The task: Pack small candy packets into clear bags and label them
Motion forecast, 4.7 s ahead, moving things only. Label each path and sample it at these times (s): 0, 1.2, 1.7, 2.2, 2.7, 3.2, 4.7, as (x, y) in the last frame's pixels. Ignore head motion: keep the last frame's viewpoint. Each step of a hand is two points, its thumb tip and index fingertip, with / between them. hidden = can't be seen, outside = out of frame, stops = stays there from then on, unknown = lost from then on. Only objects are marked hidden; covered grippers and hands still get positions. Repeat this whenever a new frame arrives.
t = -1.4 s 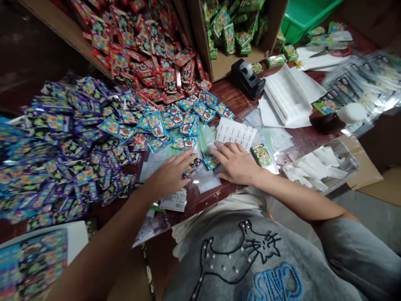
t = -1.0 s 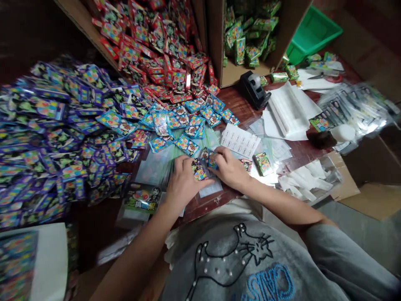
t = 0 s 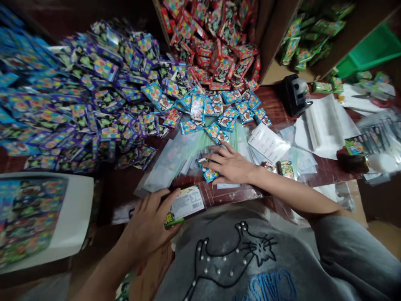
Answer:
clear bag with printed card: (179, 207) (218, 193) (249, 189) (261, 187) (265, 186) (269, 177) (308, 184)
red candy packet: (269, 167) (269, 167) (267, 179) (266, 186) (264, 186) (270, 179) hidden
green candy packet: (286, 170) (286, 170) (286, 170) (286, 170) (286, 170) (286, 170) (277, 160)
purple candy packet: (204, 163) (233, 186) hidden hidden hidden hidden hidden
left hand: (178, 214)/(179, 189) (206, 203)/(207, 179) (224, 195)/(232, 175) (228, 196)/(240, 173) (231, 194)/(243, 171) (235, 188)/(241, 164) (260, 164)/(250, 162)
right hand: (212, 184)/(201, 165) (228, 201)/(221, 176) (263, 188)/(266, 164) (266, 199)/(256, 175) (264, 195)/(253, 174) (263, 197)/(262, 163) (280, 174)/(259, 157)

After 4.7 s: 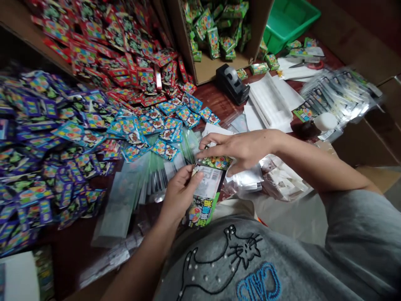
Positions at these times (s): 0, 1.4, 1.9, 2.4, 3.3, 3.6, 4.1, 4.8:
clear bag with printed card: (204, 194) (190, 204) (198, 200) (214, 187) (208, 195) (198, 207) (162, 190) (184, 215)
white label sheet: (216, 132) (216, 132) (216, 132) (220, 143) stops
left hand: (204, 171)/(202, 169) (169, 181)/(171, 179) (188, 177)/(186, 176) (223, 158)/(216, 159) (211, 170)/(206, 165) (198, 183)/(185, 176) (146, 217)/(133, 212) (162, 201)/(158, 199)
right hand: (227, 174)/(196, 166) (187, 179)/(188, 178) (200, 172)/(205, 178) (235, 134)/(233, 132) (214, 166)/(208, 146) (201, 176)/(189, 154) (185, 173)/(196, 144) (185, 190)/(189, 153)

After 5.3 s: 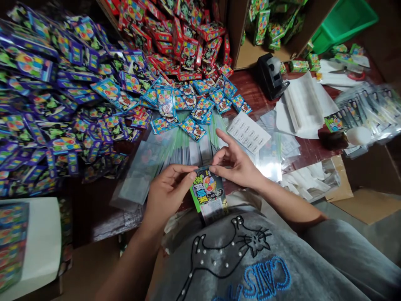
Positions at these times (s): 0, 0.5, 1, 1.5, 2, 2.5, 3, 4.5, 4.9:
clear bag with printed card: (209, 195) (210, 193) (210, 197) (85, 226) outside (38, 241) stops
clear bag with printed card: hidden hidden hidden hidden hidden (145, 172) (177, 188) (180, 186) (180, 186)
left hand: (195, 172)/(193, 172) (199, 179)/(195, 175) (196, 182)/(194, 178) (64, 231)/(47, 227) (6, 210)/outside (143, 191)/(138, 173) (175, 205)/(176, 187) (91, 175)/(100, 158) (190, 163)/(179, 140)
right hand: (211, 170)/(216, 127) (219, 169)/(213, 140) (205, 178)/(203, 172) (146, 196)/(120, 182) (161, 186)/(144, 171) (168, 179)/(149, 158) (176, 195)/(182, 190) (165, 132)/(153, 130) (175, 143)/(160, 109)

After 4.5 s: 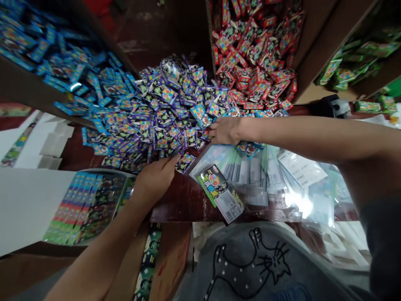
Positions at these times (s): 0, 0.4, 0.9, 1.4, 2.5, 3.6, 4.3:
clear bag with printed card: (219, 192) (219, 192) (218, 197) (215, 204) (212, 208) (211, 209) (218, 192)
purple candy packet: (184, 163) hidden hidden hidden (243, 169) (246, 196) (248, 194)
blue candy packet: hidden (244, 146) (235, 172) (238, 171) (258, 172) (260, 203) (261, 194)
left hand: (173, 169)/(179, 157) (243, 179)/(239, 157) (224, 195)/(217, 156) (209, 208)/(227, 193) (244, 186)/(239, 158) (219, 218)/(214, 190) (226, 201)/(225, 177)
right hand: (221, 145)/(213, 142) (243, 161)/(235, 132) (229, 184)/(235, 163) (236, 190)/(235, 160) (250, 188)/(250, 155) (248, 216)/(247, 189) (250, 206)/(243, 184)

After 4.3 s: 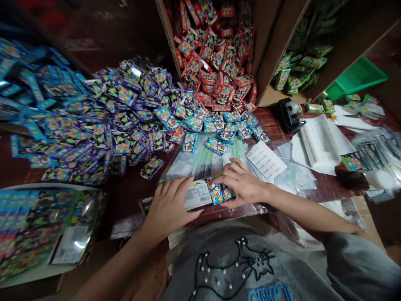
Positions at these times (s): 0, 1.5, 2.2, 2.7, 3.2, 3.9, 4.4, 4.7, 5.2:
clear bag with printed card: (188, 196) (201, 171) (194, 171) stops
red candy packet: hidden hidden hidden (239, 147) (238, 175) (248, 197) (243, 203) stops
green candy packet: hidden hidden hidden hidden hidden (273, 194) (257, 196) (256, 200) (251, 204)
left hand: (197, 204)/(194, 179) (210, 181)/(204, 157) (220, 99)/(218, 107) (230, 150)/(243, 141) (238, 179)/(244, 163) (249, 203)/(250, 177) (241, 214)/(242, 184) (240, 218)/(241, 185) (238, 216)/(235, 184)
right hand: (219, 205)/(210, 184) (223, 182)/(222, 164) (283, 79)/(283, 68) (280, 90)/(285, 73) (275, 87)/(289, 65) (266, 208)/(267, 180) (258, 190)/(256, 192) (258, 214)/(259, 183) (244, 219)/(240, 187)

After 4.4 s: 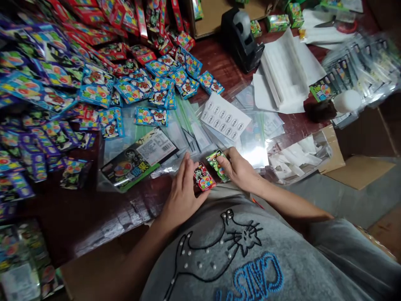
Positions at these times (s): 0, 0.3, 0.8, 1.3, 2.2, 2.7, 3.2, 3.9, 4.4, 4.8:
clear bag with printed card: (138, 159) (138, 159) (138, 159) (143, 162) (131, 184) (147, 176) (177, 179) (181, 178) (185, 175) (186, 174)
red candy packet: (203, 177) (204, 178) (202, 178) (176, 142) (143, 170) hidden hidden hidden hidden hidden
green candy packet: (219, 165) (217, 169) (215, 174) (193, 142) (160, 161) (164, 155) hidden hidden hidden hidden
left hand: (209, 187)/(191, 159) (210, 191)/(193, 160) (208, 189)/(186, 161) (159, 167)/(141, 141) (147, 187)/(124, 165) (165, 177)/(140, 154) (168, 165)/(146, 146) (156, 155)/(157, 155) (165, 152)/(167, 151) (172, 146)/(173, 150)
right hand: (215, 158)/(220, 159) (221, 183)/(219, 149) (213, 191)/(197, 161) (182, 158)/(171, 123) (167, 179)/(140, 153) (176, 165)/(155, 159) (180, 147)/(169, 143) (188, 154)/(193, 142) (187, 151)/(183, 143) (182, 147)/(188, 147)

